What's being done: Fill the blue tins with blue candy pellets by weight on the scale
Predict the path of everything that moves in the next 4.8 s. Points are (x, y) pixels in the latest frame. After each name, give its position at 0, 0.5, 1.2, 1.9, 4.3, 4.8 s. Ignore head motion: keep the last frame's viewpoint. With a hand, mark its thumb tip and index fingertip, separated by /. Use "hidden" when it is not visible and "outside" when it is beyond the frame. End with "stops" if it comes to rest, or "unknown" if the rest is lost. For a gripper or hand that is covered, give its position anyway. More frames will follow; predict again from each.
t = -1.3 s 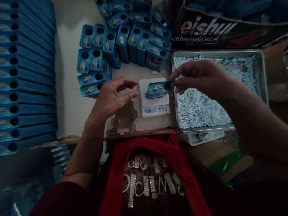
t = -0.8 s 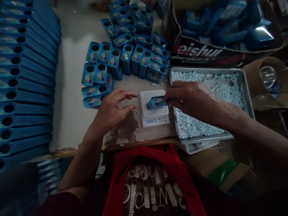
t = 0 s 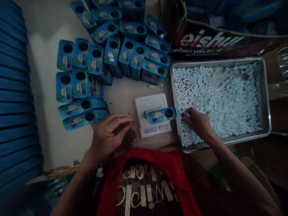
left hand: (129, 124)/(133, 123) (131, 140)/(132, 132) (120, 143)/(122, 134) (125, 141)/(126, 131) unknown
right hand: (185, 115)/(186, 116) (197, 115)/(199, 112) (167, 114)/(169, 110) (201, 108)/(207, 107) (180, 94)/(175, 91) (190, 112)/(188, 107)

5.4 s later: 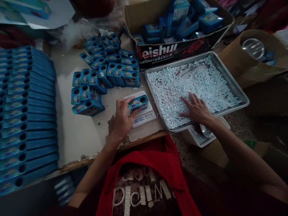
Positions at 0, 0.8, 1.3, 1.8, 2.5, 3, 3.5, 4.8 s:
blue candy tin: (138, 104) (138, 104) (150, 97) (171, 94) (167, 92) (138, 103) (137, 104) (162, 87)
handful of blue candy pellets: hidden (191, 96) (178, 82) (185, 85) hidden hidden hidden hidden
left hand: (137, 107)/(134, 97) (124, 114)/(114, 104) (151, 101)/(149, 92) (170, 98)/(172, 90) (168, 96)/(166, 88) (142, 106)/(136, 97) (114, 112)/(108, 106) (167, 94)/(172, 96)
right hand: (179, 113)/(181, 97) (186, 87)/(188, 93) (186, 64)/(178, 75) (215, 56)/(192, 75) (228, 71)/(190, 67) (167, 107)/(163, 95) unknown

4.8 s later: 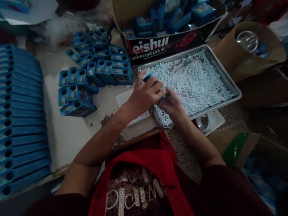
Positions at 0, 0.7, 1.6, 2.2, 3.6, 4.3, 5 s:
blue candy tin: (153, 84) (127, 99) (127, 100) (127, 100) (131, 95) (6, 123) (33, 176)
left hand: (158, 91)/(164, 93) (132, 103)/(124, 96) (102, 118)/(94, 108) (116, 107)/(108, 97) (130, 99)/(138, 93) (22, 125)/(5, 110) (29, 184)/(39, 167)
right hand: (162, 83)/(158, 88) (155, 91)/(155, 89) (132, 90)/(130, 86) (149, 81)/(152, 82) (142, 98)/(139, 94) (138, 97)/(141, 93) (99, 110)/(99, 105)

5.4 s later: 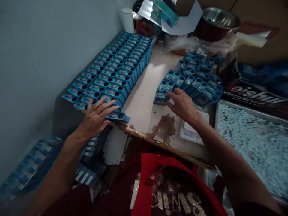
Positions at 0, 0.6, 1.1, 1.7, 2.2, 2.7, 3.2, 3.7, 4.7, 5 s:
blue candy tin: (117, 117) (117, 118) (124, 120) stops
blue candy tin: (162, 98) (176, 104) (205, 120) (205, 120) (206, 120) (231, 123) (211, 121) (206, 121) (209, 123) (210, 123)
right hand: (167, 100)/(166, 97) (182, 106)/(180, 107) (222, 128)/(222, 122) (217, 140)/(218, 140) (257, 136)/(249, 142) (243, 130)/(231, 130) (230, 135)/(233, 130) (216, 124)/(217, 121) (256, 127)/(249, 121) (228, 128)/(230, 125)

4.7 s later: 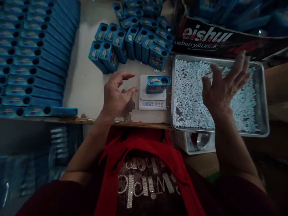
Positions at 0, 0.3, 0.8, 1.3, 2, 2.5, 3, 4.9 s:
blue candy tin: (158, 84) (159, 84) (167, 82) (143, 77) (65, 78) (102, 81) (43, 77) (54, 100)
left hand: (142, 87)/(135, 76) (153, 90)/(153, 67) (159, 83)/(171, 78) (143, 84)/(139, 71) (69, 81)/(71, 69) (100, 82)/(105, 73) (54, 82)/(50, 68) (106, 96)/(105, 89)
right hand: (205, 74)/(201, 70) (183, 85)/(186, 81) (178, 74)/(173, 78) (177, 79)/(175, 77) (99, 44)/(99, 50) (111, 79)/(107, 72) (185, 60)/(174, 62) (180, 108)/(179, 98)

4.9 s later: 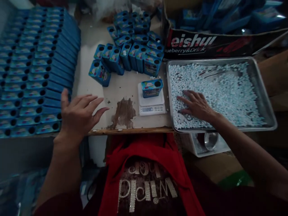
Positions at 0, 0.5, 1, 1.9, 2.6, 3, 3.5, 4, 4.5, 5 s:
handful of blue candy pellets: hidden (198, 95) (189, 89) (165, 76) (186, 73) (177, 74) (167, 72) (165, 78) hidden hidden
left hand: (106, 107)/(105, 101) (136, 99)/(126, 81) (151, 98)/(142, 77) (134, 102)/(131, 90) (128, 100)/(123, 91) (151, 84)/(144, 82) (160, 82)/(155, 81) (129, 89)/(123, 83) (128, 88)/(124, 86) (131, 87)/(125, 83)
right hand: (179, 110)/(177, 100) (196, 89)/(197, 92) (177, 93)/(182, 92) (157, 84)/(155, 84) (175, 66)/(184, 68) (166, 72)/(170, 72) (155, 79)/(158, 78) (155, 90)/(155, 82) (153, 85)/(155, 81) (155, 72)/(159, 70)

